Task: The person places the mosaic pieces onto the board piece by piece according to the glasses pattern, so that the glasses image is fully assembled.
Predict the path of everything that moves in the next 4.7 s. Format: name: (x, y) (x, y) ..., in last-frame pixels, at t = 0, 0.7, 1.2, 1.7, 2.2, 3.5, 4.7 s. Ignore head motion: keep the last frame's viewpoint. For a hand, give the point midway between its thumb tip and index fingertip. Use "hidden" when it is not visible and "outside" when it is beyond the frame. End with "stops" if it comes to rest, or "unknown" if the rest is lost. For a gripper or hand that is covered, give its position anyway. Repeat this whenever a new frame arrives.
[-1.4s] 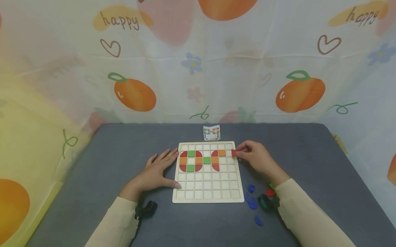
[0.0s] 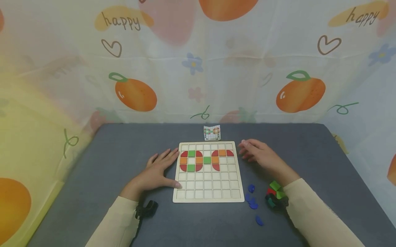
green square tile: (275, 185) (275, 185) (275, 185) (275, 185) (276, 183) (238, 163) (231, 160)
right hand: (236, 145) (267, 161) (267, 181) (268, 182) (268, 181) (234, 160) (231, 150)

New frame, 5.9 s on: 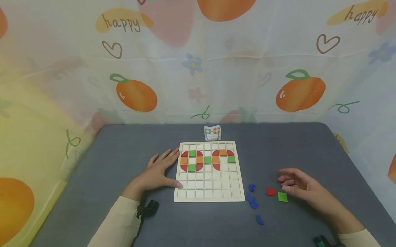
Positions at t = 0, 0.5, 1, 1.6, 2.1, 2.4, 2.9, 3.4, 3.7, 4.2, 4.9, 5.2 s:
green square tile: (283, 197) (283, 195) (282, 190) (274, 180) (253, 173) (240, 170) (228, 166) (225, 167) stops
right hand: (276, 178) (276, 193) (276, 187) (269, 177) (249, 170) (236, 167) (224, 163) (222, 161) (222, 161) (227, 159) (262, 163) (264, 178)

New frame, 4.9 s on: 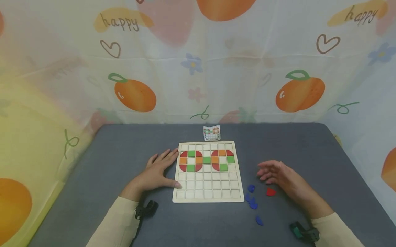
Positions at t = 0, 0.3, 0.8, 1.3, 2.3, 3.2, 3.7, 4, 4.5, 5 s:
red quarter-circle tile: (271, 192) (271, 192) (271, 192) (270, 188) (257, 179) (233, 166) stops
right hand: (261, 164) (263, 179) (264, 188) (263, 188) (253, 176) (230, 162) (231, 160) (232, 159) (240, 159) (246, 177)

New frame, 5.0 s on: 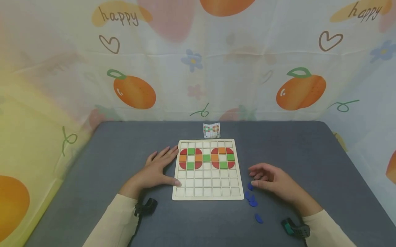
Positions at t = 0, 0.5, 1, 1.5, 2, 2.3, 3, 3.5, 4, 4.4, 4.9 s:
blue semicircle tile: (252, 187) (252, 187) (256, 178) (258, 177) (252, 177) (234, 179) (191, 177) (183, 174) stops
right hand: (246, 175) (248, 188) (253, 179) (254, 179) (246, 180) (228, 184) (185, 180) (176, 175) (178, 174) (179, 174) (184, 169)

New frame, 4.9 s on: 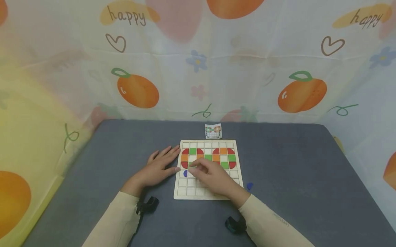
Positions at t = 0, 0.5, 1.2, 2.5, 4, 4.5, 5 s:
blue semicircle tile: (249, 186) (249, 186) (249, 186) (253, 180) (251, 178) (235, 178) (200, 182)
right hand: (186, 168) (220, 161) (248, 172) (248, 177) (246, 177) (230, 178) (196, 181)

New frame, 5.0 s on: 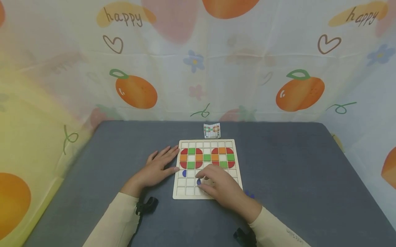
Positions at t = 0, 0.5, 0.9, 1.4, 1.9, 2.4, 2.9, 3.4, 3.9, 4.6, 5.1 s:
blue semicircle tile: (199, 182) (183, 179) stops
right hand: (194, 181) (178, 179) (179, 181) (178, 183) (179, 182) (184, 171) (208, 163) (236, 163) (244, 177) (242, 194) (242, 191)

